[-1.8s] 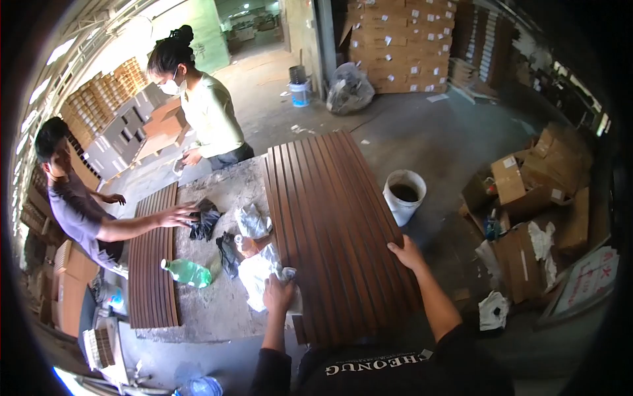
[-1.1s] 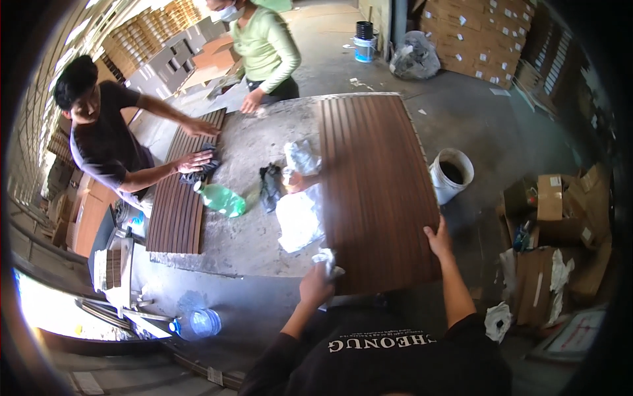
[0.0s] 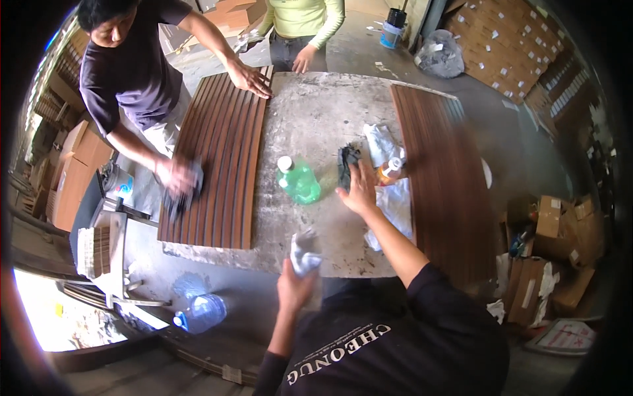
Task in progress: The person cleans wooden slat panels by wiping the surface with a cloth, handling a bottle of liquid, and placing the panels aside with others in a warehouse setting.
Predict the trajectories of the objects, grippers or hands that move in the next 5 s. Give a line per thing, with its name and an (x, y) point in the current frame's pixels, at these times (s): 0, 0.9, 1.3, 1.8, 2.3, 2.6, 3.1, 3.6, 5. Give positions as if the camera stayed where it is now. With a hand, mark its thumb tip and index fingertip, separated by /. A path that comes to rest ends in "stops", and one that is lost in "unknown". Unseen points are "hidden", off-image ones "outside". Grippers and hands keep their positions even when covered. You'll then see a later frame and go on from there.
crumpled white cloth: (305, 254) (329, 220) stops
stained dark grey rag: (348, 164) (356, 197) (243, 229) (206, 222) (193, 220) (199, 212) (198, 217) (222, 230) (235, 154)
left hand: (317, 270)/(301, 259) (250, 252)/(253, 238) (246, 249)/(250, 231) (198, 231)/(204, 222) (190, 225)/(197, 218) (199, 234)/(209, 239) (150, 216)/(166, 203) (213, 236)/(225, 228) (245, 175)/(243, 157)
right hand: (341, 190)/(353, 164) (371, 210)/(381, 188) (277, 255)/(269, 223) (230, 235)/(232, 221) (240, 235)/(253, 218) (213, 237)/(229, 220) (269, 234)/(262, 225) (294, 243)/(251, 223) (261, 197)/(268, 179)

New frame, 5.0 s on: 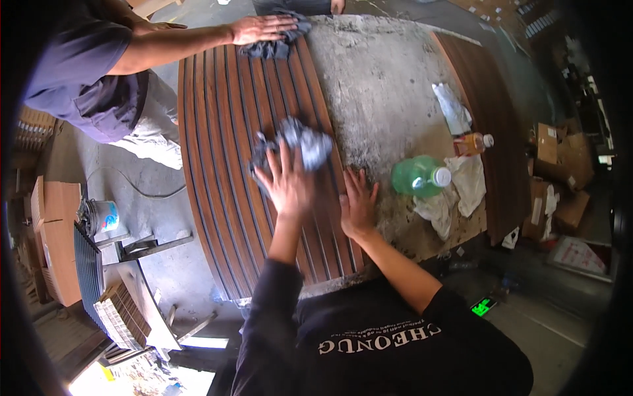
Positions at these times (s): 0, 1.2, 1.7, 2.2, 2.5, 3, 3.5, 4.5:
stained dark grey rag: (292, 148) (275, 103) (261, 78) (280, 66) (321, 184) (311, 122) (244, 119) (269, 209)
left hand: (309, 171)/(297, 147) (288, 117)/(278, 97) (274, 92)/(265, 74) (290, 77)/(283, 61) (329, 210)/(327, 183) (319, 145)/(314, 121) (259, 133)/(250, 114) (280, 227)/(268, 207)
right hand: (344, 195)/(347, 171) (344, 201)/(345, 177) (336, 203)/(338, 178) (333, 204)/(334, 180) (347, 202)/(349, 178) (349, 196)/(354, 173) (339, 197)/(343, 173) (342, 199)/(347, 176)

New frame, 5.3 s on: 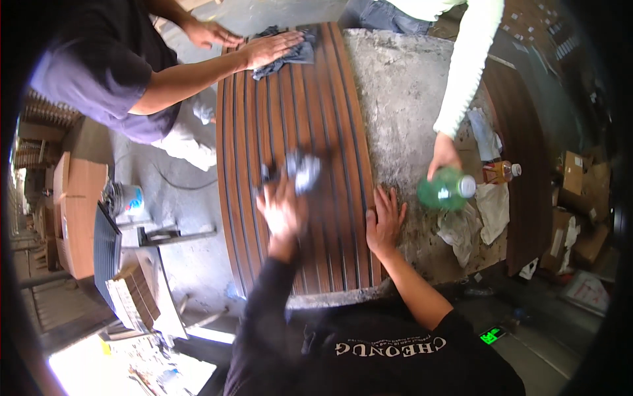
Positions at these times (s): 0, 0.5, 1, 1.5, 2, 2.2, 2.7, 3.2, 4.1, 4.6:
stained dark grey rag: (290, 175) (308, 172) (301, 157) (276, 222) (278, 252) (263, 160) (253, 223) (279, 289) (271, 277) (269, 266)
left hand: (298, 196)/(290, 177) (313, 193)/(305, 172) (308, 175)/(298, 153) (283, 243)/(277, 221) (290, 271)/(279, 253) (271, 179)/(263, 163) (259, 243)/(251, 226) (291, 305)/(284, 288) (276, 294)/(269, 280) (274, 282)/(267, 268)

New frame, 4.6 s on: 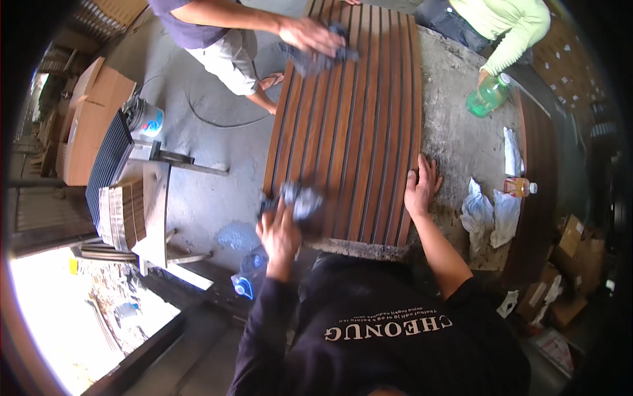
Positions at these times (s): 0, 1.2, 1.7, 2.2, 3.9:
stained dark grey rag: (291, 203) (266, 224) (292, 168) (283, 158) (333, 198)
left hand: (291, 222)/(289, 204) (270, 242)/(270, 227) (290, 189)/(287, 173) (279, 173)/(272, 160) (322, 225)/(326, 207)
right hand: (411, 173)/(420, 154) (410, 173)/(421, 155) (403, 171)/(413, 155) (397, 169)/(409, 153) (405, 171)/(416, 154)

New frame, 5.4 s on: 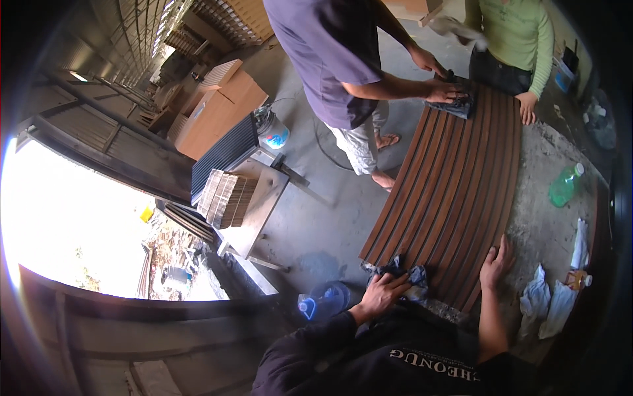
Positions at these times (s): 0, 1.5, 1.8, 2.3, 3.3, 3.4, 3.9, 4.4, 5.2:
stained dark grey rag: (401, 276) (392, 272) (402, 269) (394, 275) (442, 263) (440, 266) (430, 258) (447, 221) (429, 240)
left hand: (399, 293)/(413, 280) (399, 291)/(409, 280) (395, 281)/(405, 270) (387, 286)/(396, 273) (432, 272)/(443, 261) (429, 275)/(442, 264) (422, 264)/(433, 254) (434, 228)/(444, 218) (423, 244)/(431, 233)

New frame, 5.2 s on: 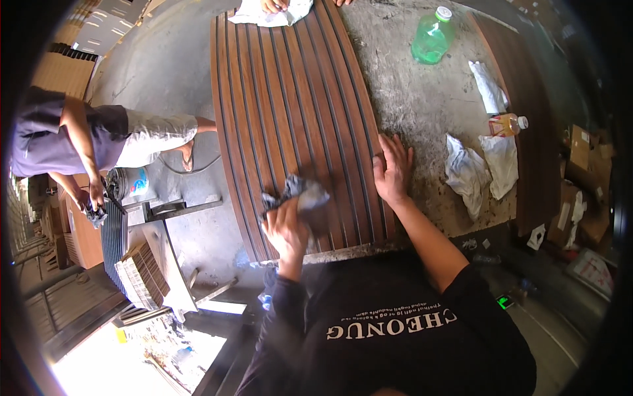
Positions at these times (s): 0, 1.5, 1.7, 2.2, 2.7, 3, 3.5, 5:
stained dark grey rag: (295, 197) (290, 174) (313, 226) (328, 221) (321, 206) (306, 144) (298, 151) (340, 165)
left hand: (292, 206)/(292, 190) (289, 196)/(287, 178) (313, 240)/(313, 224) (326, 231)/(324, 215) (321, 219)/(317, 203) (309, 166)/(305, 151) (300, 167)/(295, 152) (345, 176)/(348, 162)
right hand: (375, 157)/(380, 135) (369, 155)/(373, 133) (369, 155)/(375, 133) (364, 160)/(370, 134) (367, 166)/(371, 137) (367, 164)/(370, 136) (364, 165)/(367, 137) (371, 160)/(367, 130)

